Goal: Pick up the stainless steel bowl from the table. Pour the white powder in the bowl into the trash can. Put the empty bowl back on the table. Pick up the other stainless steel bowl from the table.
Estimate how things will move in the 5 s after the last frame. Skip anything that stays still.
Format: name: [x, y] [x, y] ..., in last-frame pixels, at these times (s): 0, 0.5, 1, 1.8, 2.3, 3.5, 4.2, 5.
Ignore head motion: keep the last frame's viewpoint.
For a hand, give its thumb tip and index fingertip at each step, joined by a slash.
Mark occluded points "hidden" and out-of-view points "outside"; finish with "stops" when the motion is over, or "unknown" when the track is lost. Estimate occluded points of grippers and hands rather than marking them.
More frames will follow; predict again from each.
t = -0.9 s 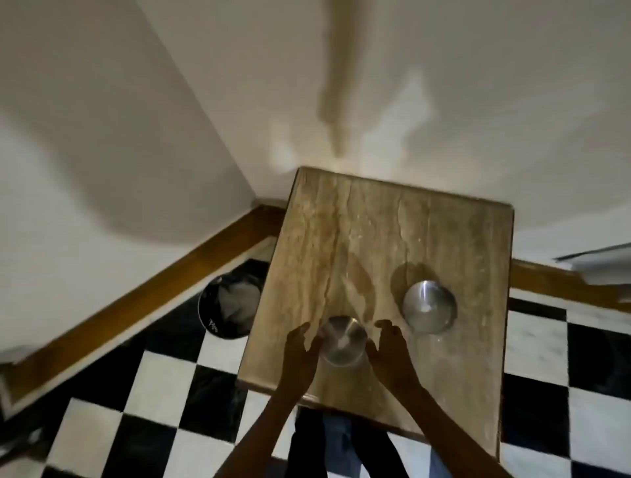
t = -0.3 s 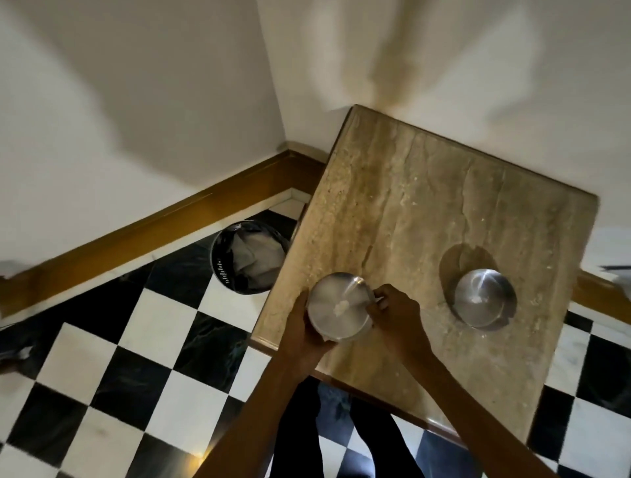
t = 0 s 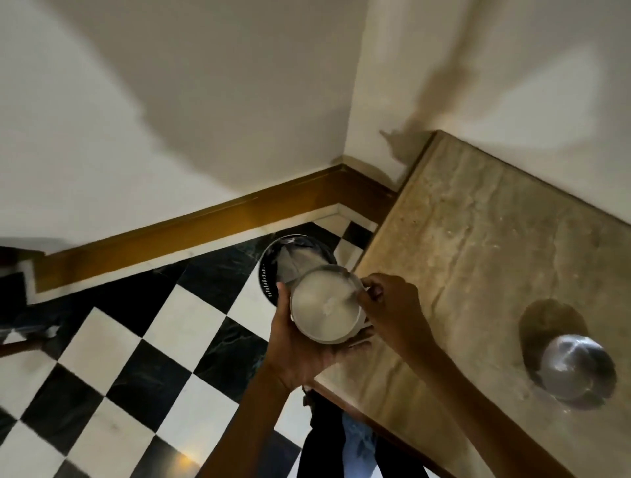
stainless steel bowl: [327, 305] [293, 263] [298, 274] [303, 268] [303, 267] [518, 244] stops
stainless steel bowl: [576, 371] [576, 371] [576, 371] [576, 371] [576, 371] [576, 371] [547, 366] [323, 297]
left hand: [289, 284]/[352, 297] [300, 261]/[286, 253] [316, 296]/[287, 251] [315, 287]/[286, 246] [302, 268]/[299, 260] [519, 225]/[511, 219] [538, 362]/[521, 350] [298, 284]/[337, 284]
right hand: [358, 287]/[360, 296] [317, 263]/[314, 252] [286, 314]/[293, 270] [283, 314]/[290, 268] [325, 266]/[327, 241] [562, 271]/[562, 255] [598, 393]/[594, 376] [355, 282]/[350, 273]

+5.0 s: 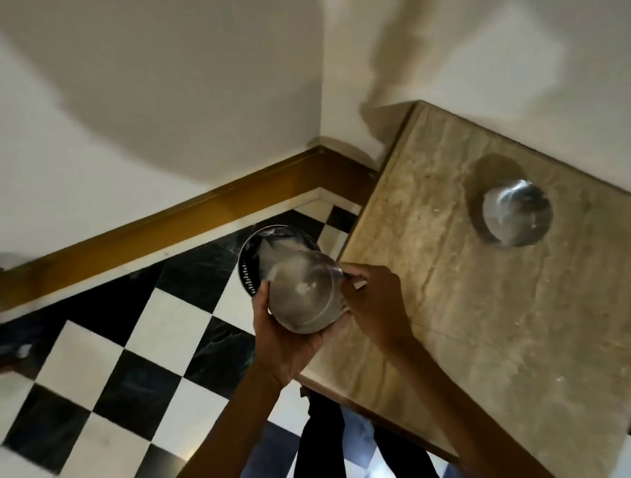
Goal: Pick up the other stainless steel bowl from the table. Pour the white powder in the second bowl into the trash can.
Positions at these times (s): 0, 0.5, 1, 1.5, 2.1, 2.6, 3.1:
stainless steel bowl: [307, 291] [285, 258] [288, 264] [287, 265] [284, 267] [378, 280] [532, 303]
left hand: [277, 281]/[320, 276] [300, 269]/[270, 241] [301, 282]/[269, 237] [304, 283]/[267, 234] [303, 287]/[268, 243] [355, 259]/[367, 261] [542, 303]/[531, 295]
right hand: [339, 272]/[333, 262] [293, 253]/[290, 233] [270, 307]/[273, 256] [271, 309]/[275, 255] [273, 297]/[277, 255] [409, 281]/[412, 259] [572, 326]/[573, 301]

